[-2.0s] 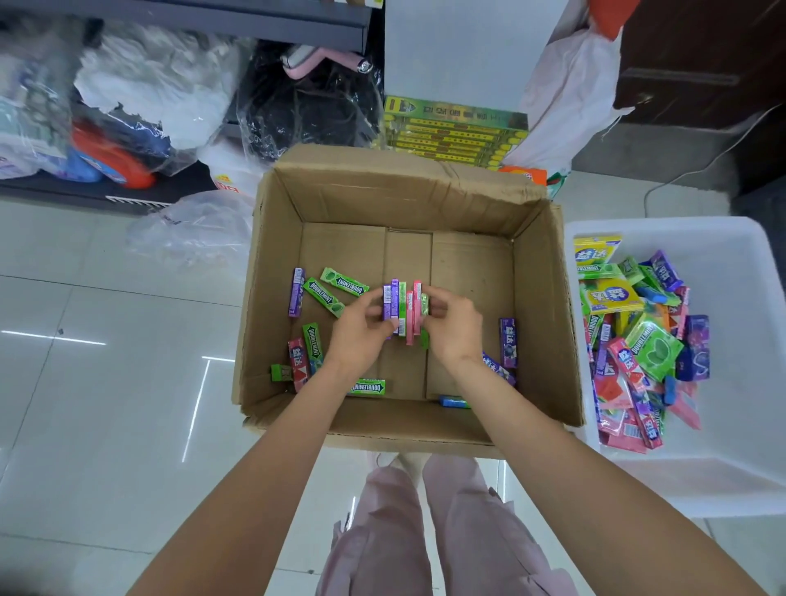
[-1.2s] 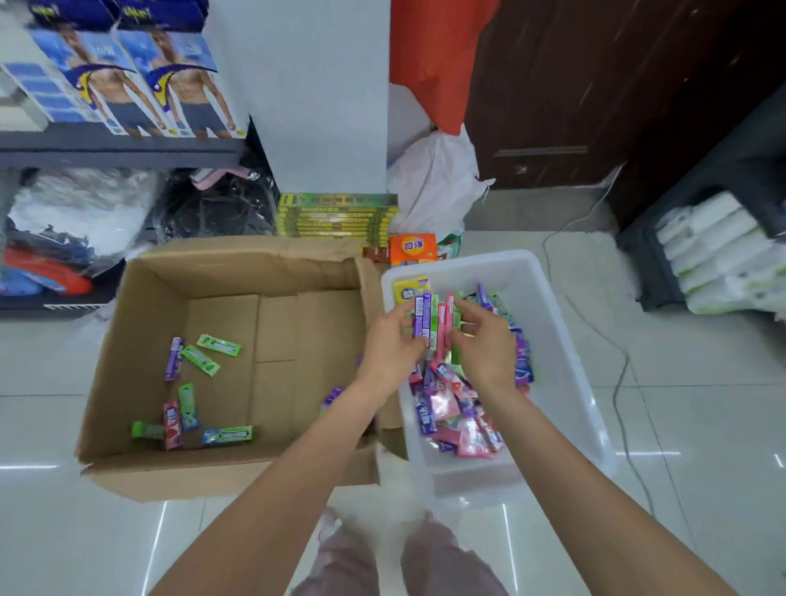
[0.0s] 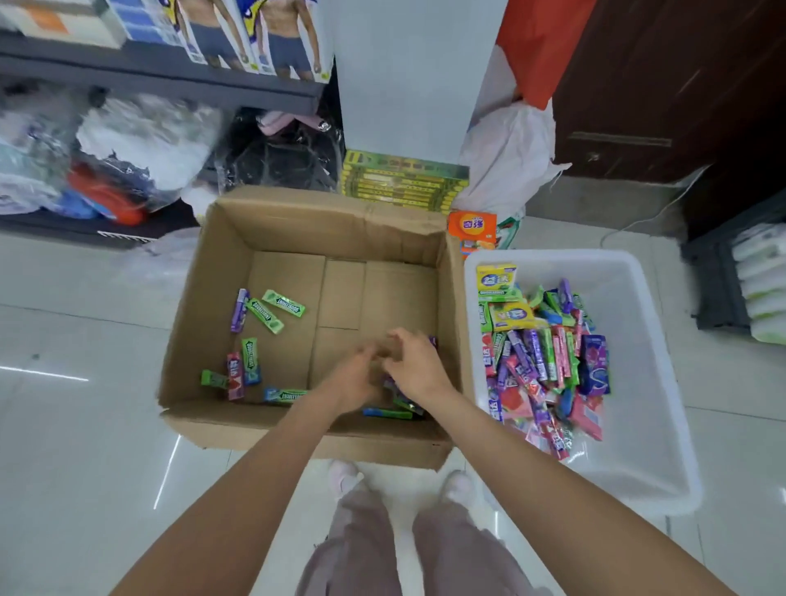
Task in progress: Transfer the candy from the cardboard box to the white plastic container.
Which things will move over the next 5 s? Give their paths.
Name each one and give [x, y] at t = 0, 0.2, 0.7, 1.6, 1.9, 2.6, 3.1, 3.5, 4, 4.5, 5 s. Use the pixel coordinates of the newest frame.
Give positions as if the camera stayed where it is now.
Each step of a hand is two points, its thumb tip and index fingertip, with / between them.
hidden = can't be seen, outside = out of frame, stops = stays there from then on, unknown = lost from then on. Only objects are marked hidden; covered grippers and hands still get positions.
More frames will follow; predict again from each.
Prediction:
bunch of purple and green gum packs: [400, 393] [394, 380] [380, 369] [380, 353] [377, 356] [364, 349] [364, 332] [362, 316] [534, 324] [521, 334] [513, 332]
left hand: [389, 396]/[385, 355] [380, 414]/[379, 375] [329, 364]/[331, 367] [328, 354]/[318, 342] [346, 363]/[326, 341] [351, 356]/[324, 336] [349, 345]/[321, 331] [364, 320]/[362, 310] [555, 337]/[547, 322] [530, 341]/[515, 321] [342, 337]/[338, 330]
right hand: [387, 360]/[385, 333] [394, 390]/[397, 358] [377, 380]/[387, 347] [377, 364]/[399, 329] [377, 385]/[396, 338] [373, 364]/[391, 329] [373, 346]/[397, 321] [351, 322]/[361, 315] [551, 335]/[541, 327] [555, 339]/[547, 327] [396, 329]/[381, 323]

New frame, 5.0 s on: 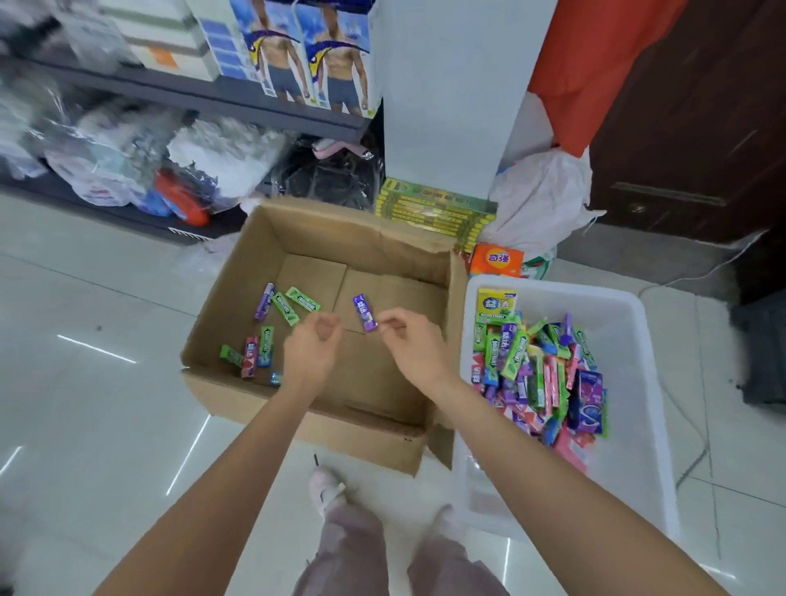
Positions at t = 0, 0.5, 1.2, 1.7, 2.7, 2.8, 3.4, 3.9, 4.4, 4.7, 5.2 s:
green Doublemint gum pack: [303, 300] [303, 300] [340, 301] [341, 303] [361, 315] [359, 313] [347, 274] [533, 317] [524, 352] hidden hidden
green Doublemint gum pack: [285, 308] [282, 304] [321, 311] [321, 311] [312, 302] [317, 303] [338, 278] [522, 327] hidden hidden hidden
purple gum pack: [264, 301] [264, 301] [267, 291] [284, 292] [308, 299] [313, 300] [341, 307] hidden hidden hidden hidden
left hand: [339, 326]/[337, 321] [287, 328]/[289, 289] [282, 322]/[278, 286] [285, 324]/[288, 292] [312, 315]/[296, 293] [315, 314]/[300, 297] [337, 286]/[350, 277] [530, 335]/[539, 327] [504, 332]/[509, 326] [369, 334]/[372, 332] [269, 355]/[271, 321]
right hand: [385, 324]/[374, 319] [330, 323]/[341, 296] [333, 325]/[340, 301] [340, 322]/[344, 299] [360, 328]/[378, 303] [357, 325]/[375, 304] [336, 290]/[350, 271] [528, 331]/[529, 307] [537, 347]/[527, 328] [415, 332]/[402, 325] [293, 369]/[315, 336]

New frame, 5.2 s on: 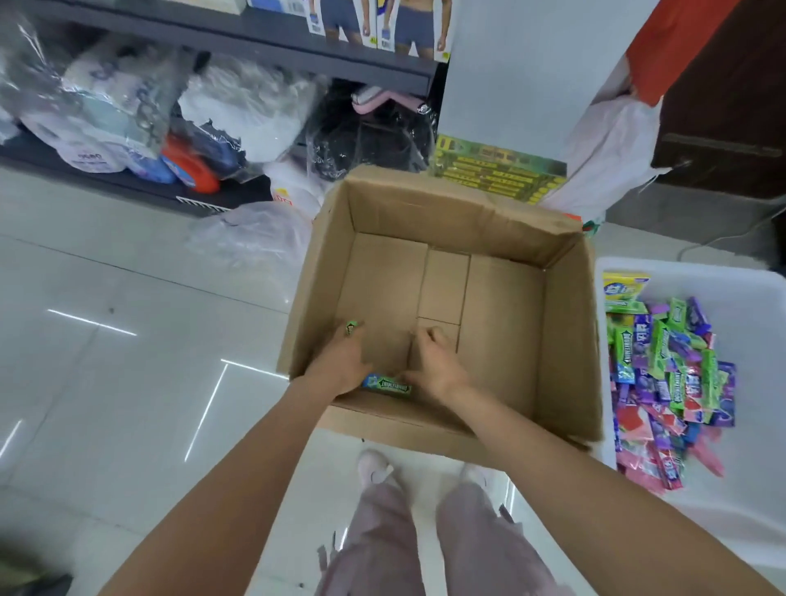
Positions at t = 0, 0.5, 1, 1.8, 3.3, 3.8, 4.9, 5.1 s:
green and blue gum pack: [387, 383] [424, 328] [442, 306] [454, 309] [447, 304] [454, 311] [531, 290] [637, 310]
green and blue gum pack: [351, 328] [363, 321] [406, 325] [435, 323] [429, 331] [433, 323] [524, 298] [624, 320]
red and pink gum pack: [332, 352] [332, 352] [332, 352] hidden hidden [412, 324] [499, 308] [593, 322]
green gum pack: [320, 359] [320, 359] [320, 359] [320, 359] [429, 304] [449, 321] [534, 301] [633, 319]
left hand: [370, 359]/[362, 317] [371, 364]/[368, 325] [387, 339]/[380, 301] [393, 341]/[397, 305] [389, 324]/[379, 312] [409, 330]/[400, 316] [527, 311]/[533, 298] [620, 329]/[622, 317]
right hand: [399, 374]/[413, 333] [437, 332]/[444, 321] [426, 341]/[420, 302] [438, 346]/[435, 313] [428, 323]/[434, 302] [446, 327]/[461, 308] [526, 302]/[528, 282] [630, 321]/[627, 302]

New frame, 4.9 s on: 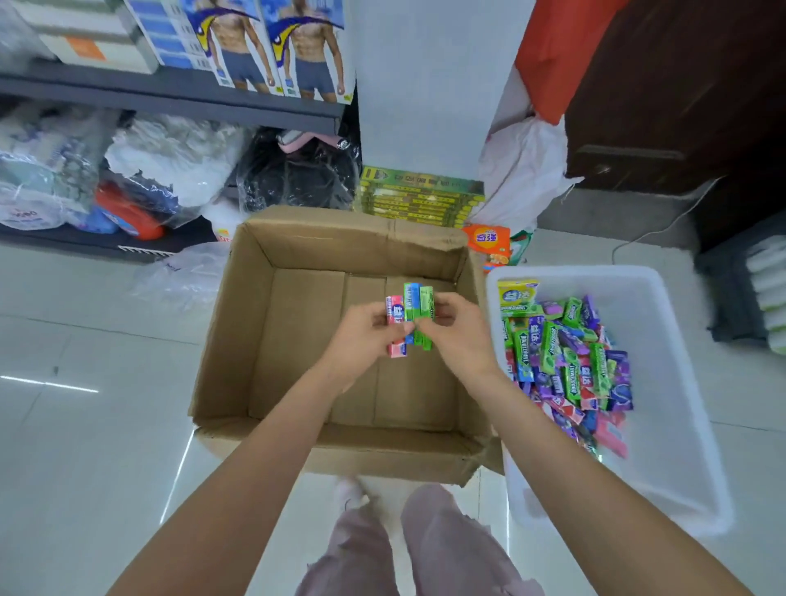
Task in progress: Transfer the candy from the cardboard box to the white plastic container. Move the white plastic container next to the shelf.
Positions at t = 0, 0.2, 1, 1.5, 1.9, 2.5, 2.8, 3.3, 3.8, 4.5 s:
white plastic container: [602, 393] [602, 393] [602, 393] [602, 393] [612, 377] [618, 376] [617, 377] [627, 376] [729, 367] outside
green and blue gum pack: [414, 307] [499, 315] hidden hidden hidden hidden hidden hidden hidden hidden
green and blue gum pack: [410, 315] [495, 326] hidden hidden hidden hidden hidden hidden hidden hidden
red and pink gum pack: [395, 326] [481, 333] hidden hidden hidden hidden hidden hidden hidden hidden
green gum pack: [425, 316] [513, 326] hidden hidden hidden hidden hidden hidden hidden hidden
left hand: [414, 326]/[419, 314] [493, 335]/[496, 323] [563, 385]/[542, 347] [579, 369]/[536, 331] [564, 385]/[538, 341] [585, 368]/[541, 322] [548, 363]/[521, 325] [548, 348]/[529, 308] [644, 306]/[631, 292] outside
right hand: [414, 318]/[417, 300] [500, 326]/[499, 309] [634, 383]/[627, 352] [658, 386]/[668, 338] [706, 393]/[698, 343] [704, 391]/[721, 332] [711, 369]/[721, 330] [726, 368]/[741, 328] outside outside

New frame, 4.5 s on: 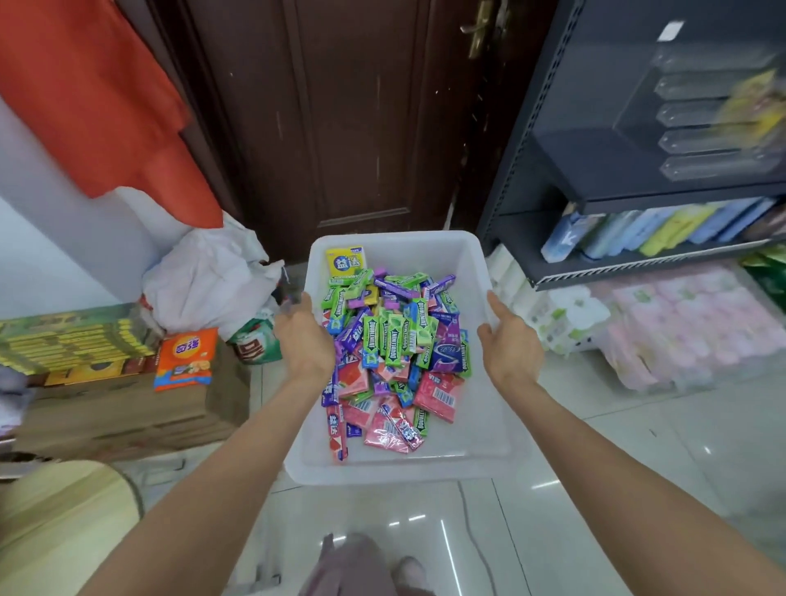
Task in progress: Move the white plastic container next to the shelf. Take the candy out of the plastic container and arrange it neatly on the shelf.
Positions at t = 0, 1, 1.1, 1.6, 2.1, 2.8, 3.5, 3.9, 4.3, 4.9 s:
white plastic container: [403, 356] [597, 185] [612, 180] [635, 159] [632, 149] [625, 150] [643, 136] [641, 139] [645, 133] [645, 133]
left hand: [311, 324]/[303, 293] [552, 150]/[523, 141] [565, 149]/[538, 140] [592, 131]/[567, 123] [593, 121]/[570, 111] [586, 120]/[570, 109] [684, 178]/[651, 166] [673, 178]/[654, 172] [664, 113]/[665, 115] [608, 128]/[597, 109]
right hand: [489, 320]/[495, 286] [658, 153]/[667, 139] [671, 143]/[677, 131] [684, 122]/[686, 114] [675, 111]/[676, 103] [675, 117]/[672, 104] [698, 156]/[681, 142] [703, 166]/[687, 155] [695, 125]/[681, 124] [629, 127]/[616, 112]

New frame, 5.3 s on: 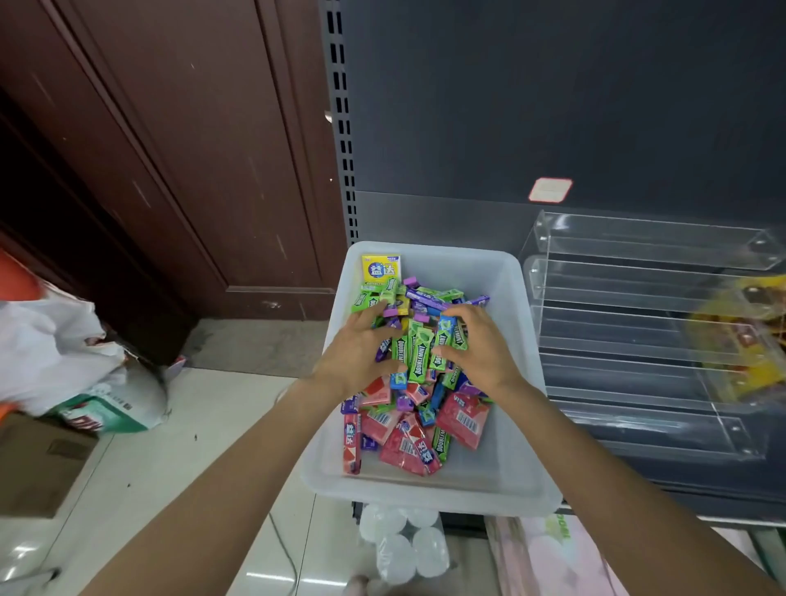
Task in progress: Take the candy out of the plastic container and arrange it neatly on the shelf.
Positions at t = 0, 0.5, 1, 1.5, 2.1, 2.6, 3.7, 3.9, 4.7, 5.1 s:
green and blue Doublemint pack: [442, 343] [459, 356] [532, 374] [629, 404] [550, 408] [544, 407] [537, 415] [537, 415] [537, 415] hidden
green and blue Doublemint pack: [399, 356] [395, 354] [467, 357] [579, 400] [568, 393] [571, 396] [568, 418] [560, 414] [565, 419] hidden
left hand: [403, 363]/[404, 325] [404, 361]/[398, 323] [455, 349]/[462, 334] [556, 391]/[563, 382] [548, 384]/[552, 375] [547, 385]/[555, 375] [557, 417]/[531, 369] [556, 415]/[530, 367] [491, 387]/[489, 364] [428, 374]/[428, 317]
right hand: [432, 346]/[443, 313] [456, 346]/[471, 330] [551, 372]/[555, 346] [650, 418]/[661, 407] [579, 412]/[580, 405] [580, 414]/[576, 405] [586, 422]/[576, 408] [574, 417]/[571, 407] [567, 386]/[559, 371] [457, 376]/[455, 323]

